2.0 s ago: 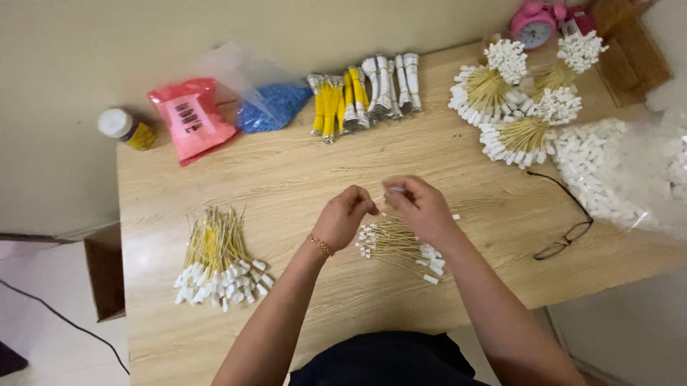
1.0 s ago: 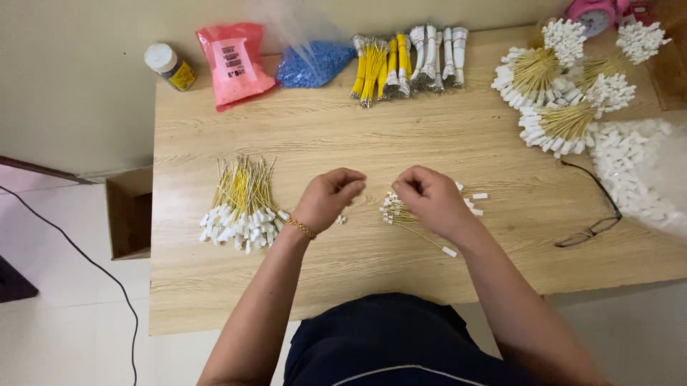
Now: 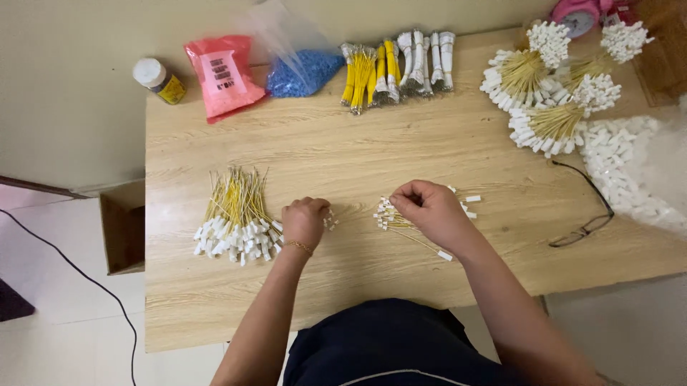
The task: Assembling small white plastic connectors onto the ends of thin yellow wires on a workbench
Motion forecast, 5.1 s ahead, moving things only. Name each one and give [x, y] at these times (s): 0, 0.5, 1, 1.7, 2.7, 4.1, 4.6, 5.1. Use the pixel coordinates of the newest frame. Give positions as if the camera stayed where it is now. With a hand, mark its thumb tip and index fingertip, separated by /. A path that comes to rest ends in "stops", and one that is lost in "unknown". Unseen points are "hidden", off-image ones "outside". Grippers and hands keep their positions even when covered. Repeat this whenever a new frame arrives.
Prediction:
loose pile of yellow wires with connectors on both ends: [420, 216] [420, 216] [420, 216] [420, 216] [420, 216] [420, 216] [428, 215] [486, 191]
tiny white connector: hidden hidden [377, 178] [387, 193] [386, 193] [386, 201] hidden hidden
left hand: [326, 211]/[326, 208] [339, 222]/[335, 221] [371, 180]/[378, 169] [378, 194]/[385, 189] [377, 193]/[383, 188] [379, 204]/[379, 199] [366, 234]/[361, 224] [247, 210]/[214, 202]
right hand: [396, 204]/[394, 200] [395, 210]/[393, 210] [405, 196]/[406, 201] [419, 192]/[412, 204] [402, 199]/[399, 202] [390, 204]/[400, 206] [400, 249]/[405, 208] [468, 182]/[476, 173]

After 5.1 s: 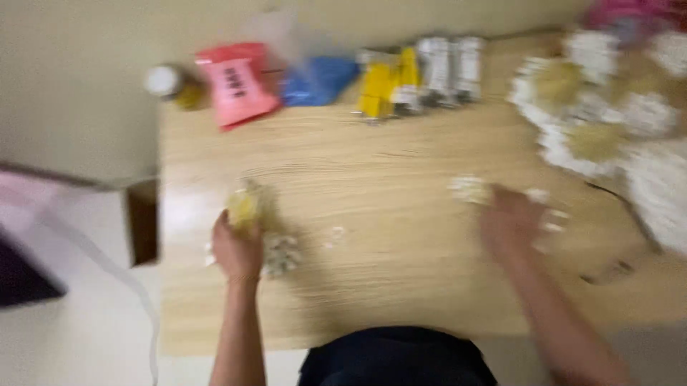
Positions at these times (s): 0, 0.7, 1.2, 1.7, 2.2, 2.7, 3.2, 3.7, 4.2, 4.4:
thick bundle of yellow wires with white caps: [255, 228] [247, 230] [254, 241] [348, 203] [411, 191] [408, 190] [402, 168] [401, 174] stops
loose pile of yellow wires with connectors on both ends: [509, 209] [537, 200] stops
yellow wire with white cap: hidden hidden hidden hidden hidden hidden [378, 201] [382, 213] [375, 254] [371, 259]
left hand: [257, 219]/[224, 211] [281, 227]/[216, 211] [248, 218]/[237, 223] [352, 180]/[300, 172] [379, 189]/[361, 186] [349, 266]/[343, 240] [346, 260]/[344, 241] [364, 245]/[366, 224] [375, 251]/[367, 226] [378, 267]/[381, 254]
right hand: [489, 198]/[499, 187] [351, 257]/[353, 225] [322, 263]/[315, 243] [338, 293]/[312, 273] [386, 252]/[381, 240] [394, 233]/[414, 196] [427, 205]/[416, 174] [389, 225]/[400, 220] [395, 250]/[389, 237] [391, 256]/[387, 246]

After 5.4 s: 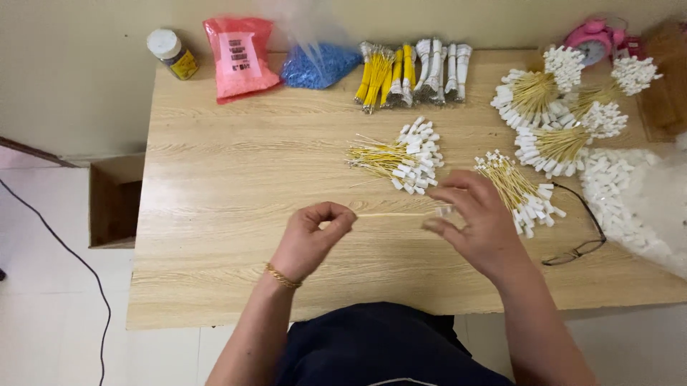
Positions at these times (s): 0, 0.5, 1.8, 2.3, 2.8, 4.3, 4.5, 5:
yellow wire with white cap: [397, 214] [387, 224] [415, 213] [410, 214] stops
left hand: [351, 219]/[355, 220] [353, 225]/[354, 223] [372, 203]/[373, 195] [373, 207]/[374, 199] stops
right hand: [425, 220]/[431, 190] [364, 219]/[364, 220] [399, 205]/[400, 204] [396, 200]/[395, 206] [389, 202]/[389, 210] stops

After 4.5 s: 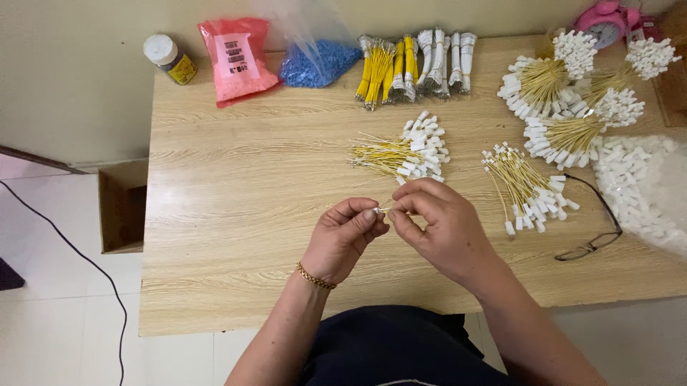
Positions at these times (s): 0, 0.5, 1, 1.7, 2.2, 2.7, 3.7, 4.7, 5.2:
yellow wire with white cap: hidden hidden hidden hidden [381, 170] [386, 163] [387, 180] [388, 208] [403, 220]
tiny white connector: [377, 210] [379, 208] [371, 206] [396, 220] stops
left hand: [372, 214]/[375, 205] [376, 212]/[378, 205] [362, 207]/[364, 198] [332, 243]/[328, 225] [349, 236]/[347, 223] [361, 205]/[360, 183] [389, 183]/[393, 180] [352, 234]/[339, 203] [332, 236]/[327, 234]
right hand: [395, 209]/[399, 215] [394, 206]/[397, 215] [385, 206]/[388, 208] [398, 187]/[410, 179] [397, 179]/[400, 170] [412, 171]/[415, 158] [403, 179]/[405, 170] [373, 208]/[375, 212] [374, 214]/[373, 215]

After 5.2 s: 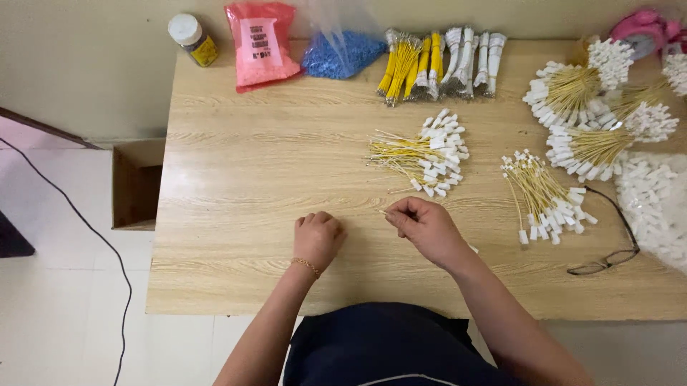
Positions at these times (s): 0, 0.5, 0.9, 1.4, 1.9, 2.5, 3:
yellow wire with white cap: [419, 223] [427, 216] [435, 206] [424, 214] [424, 220] [427, 216] [427, 215]
left hand: [342, 233]/[338, 230] [392, 210]/[390, 203] [386, 205]/[388, 198] [378, 203]/[385, 196] [388, 209]/[392, 202] stops
right hand: [389, 215]/[388, 216] [399, 210]/[400, 210] [412, 202]/[411, 202] [403, 211]/[404, 211] [406, 210]/[407, 216] [407, 209]/[411, 209] [408, 206]/[413, 211]

